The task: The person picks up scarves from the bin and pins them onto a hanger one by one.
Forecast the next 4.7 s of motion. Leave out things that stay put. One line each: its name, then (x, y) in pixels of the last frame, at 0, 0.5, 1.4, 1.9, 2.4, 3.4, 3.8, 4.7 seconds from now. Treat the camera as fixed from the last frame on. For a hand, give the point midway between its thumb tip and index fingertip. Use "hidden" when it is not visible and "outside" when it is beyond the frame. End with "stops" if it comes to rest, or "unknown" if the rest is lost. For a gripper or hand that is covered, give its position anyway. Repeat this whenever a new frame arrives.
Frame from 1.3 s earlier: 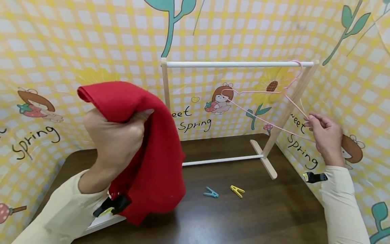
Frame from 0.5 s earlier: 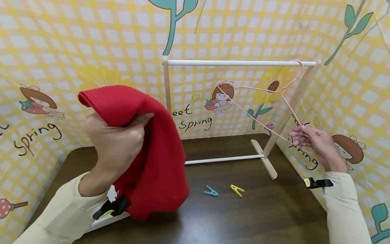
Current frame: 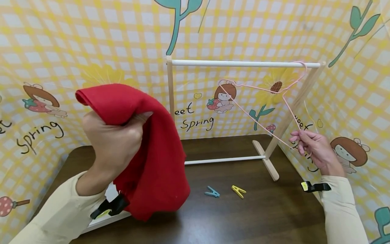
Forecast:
red fringed scarf: (157, 149) (154, 150) (153, 153) (152, 155) (150, 150) (155, 141) (164, 139) (171, 139)
left hand: (140, 107) (136, 110) (136, 111) (134, 114) (133, 107) (144, 89) (159, 88) (164, 93)
right hand: (288, 134) (288, 132) (285, 124) (286, 118) (285, 110) (278, 99) (274, 95) (270, 92)

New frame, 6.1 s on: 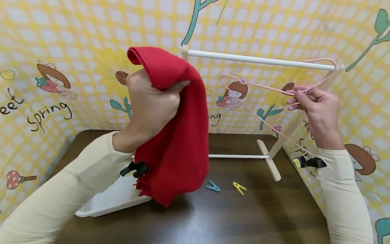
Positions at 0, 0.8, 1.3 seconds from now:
red fringed scarf: (182, 125) (188, 113) (194, 110)
pink wire hanger: (283, 105) (253, 129) (242, 137)
left hand: (180, 75) (187, 55) (195, 47)
right hand: (286, 91) (251, 119) (239, 128)

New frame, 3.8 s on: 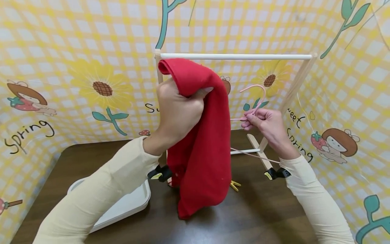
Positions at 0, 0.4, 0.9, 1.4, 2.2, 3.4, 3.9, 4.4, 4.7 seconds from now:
red fringed scarf: (205, 138) (214, 135) (212, 143) (213, 153) (211, 162) (211, 172) (213, 174) stops
pink wire hanger: (239, 129) (244, 128) (240, 128) (237, 125) (234, 123) (225, 134) (226, 136) (228, 130) (228, 131)
left hand: (203, 84) (214, 81) (210, 90) (209, 108) (203, 126) (195, 141) (185, 144) (184, 153) (193, 160)
right hand: (236, 116) (234, 119) (233, 117) (236, 114) (237, 115) (226, 124) (224, 127) (228, 119) (227, 119)

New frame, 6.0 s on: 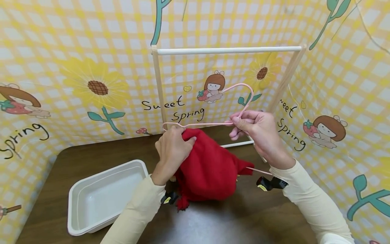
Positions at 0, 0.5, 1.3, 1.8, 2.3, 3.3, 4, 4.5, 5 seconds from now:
red fringed scarf: (207, 167) (209, 170) (194, 163) (190, 164) (190, 167) (206, 163) (218, 161) (207, 162) (203, 162)
pink wire hanger: (224, 129) (223, 127) (220, 128) (209, 130) (203, 133) (220, 117) (233, 106) (231, 119) (229, 119)
left hand: (185, 134) (190, 145) (226, 165) (219, 146) (220, 152) (160, 141) (182, 140) (170, 130) (157, 135)
right hand: (224, 119) (223, 116) (220, 119) (208, 122) (204, 122) (221, 106) (235, 92) (235, 108) (233, 108)

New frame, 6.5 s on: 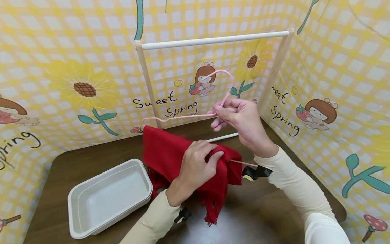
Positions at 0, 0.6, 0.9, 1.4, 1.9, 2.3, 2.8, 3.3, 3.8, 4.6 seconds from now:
red fringed scarf: (183, 161) (182, 165) (193, 155) (193, 142) (192, 151) (197, 153) (220, 154) (225, 151) (220, 150) (209, 148)
pink wire hanger: (206, 121) (204, 122) (212, 106) (215, 96) (207, 105) (213, 108) (228, 97) (239, 95) (240, 96) (228, 99)
left hand: (214, 150) (211, 161) (207, 171) (231, 151) (230, 163) (228, 167) (166, 138) (175, 150) (169, 147) (242, 143)
right hand: (208, 110) (207, 110) (213, 92) (217, 80) (209, 90) (214, 94) (232, 81) (245, 78) (247, 79) (231, 83)

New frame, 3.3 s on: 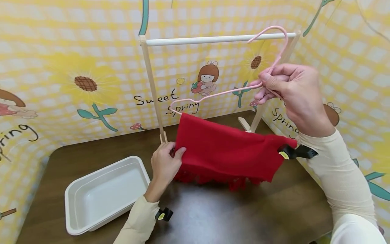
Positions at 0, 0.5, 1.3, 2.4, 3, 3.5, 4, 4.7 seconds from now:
red fringed scarf: (227, 152) (222, 150) (211, 148) hidden (228, 152) (232, 135) (233, 141) (235, 147)
pink wire hanger: (245, 97) (246, 98) (234, 101) (235, 102) (244, 95) (253, 78) (256, 83) (259, 87)
left hand: (176, 149) (170, 146) (245, 144) unknown
right hand: (252, 80) (253, 80) (237, 84) (239, 88) (249, 74) (264, 60) (266, 64) (264, 71)

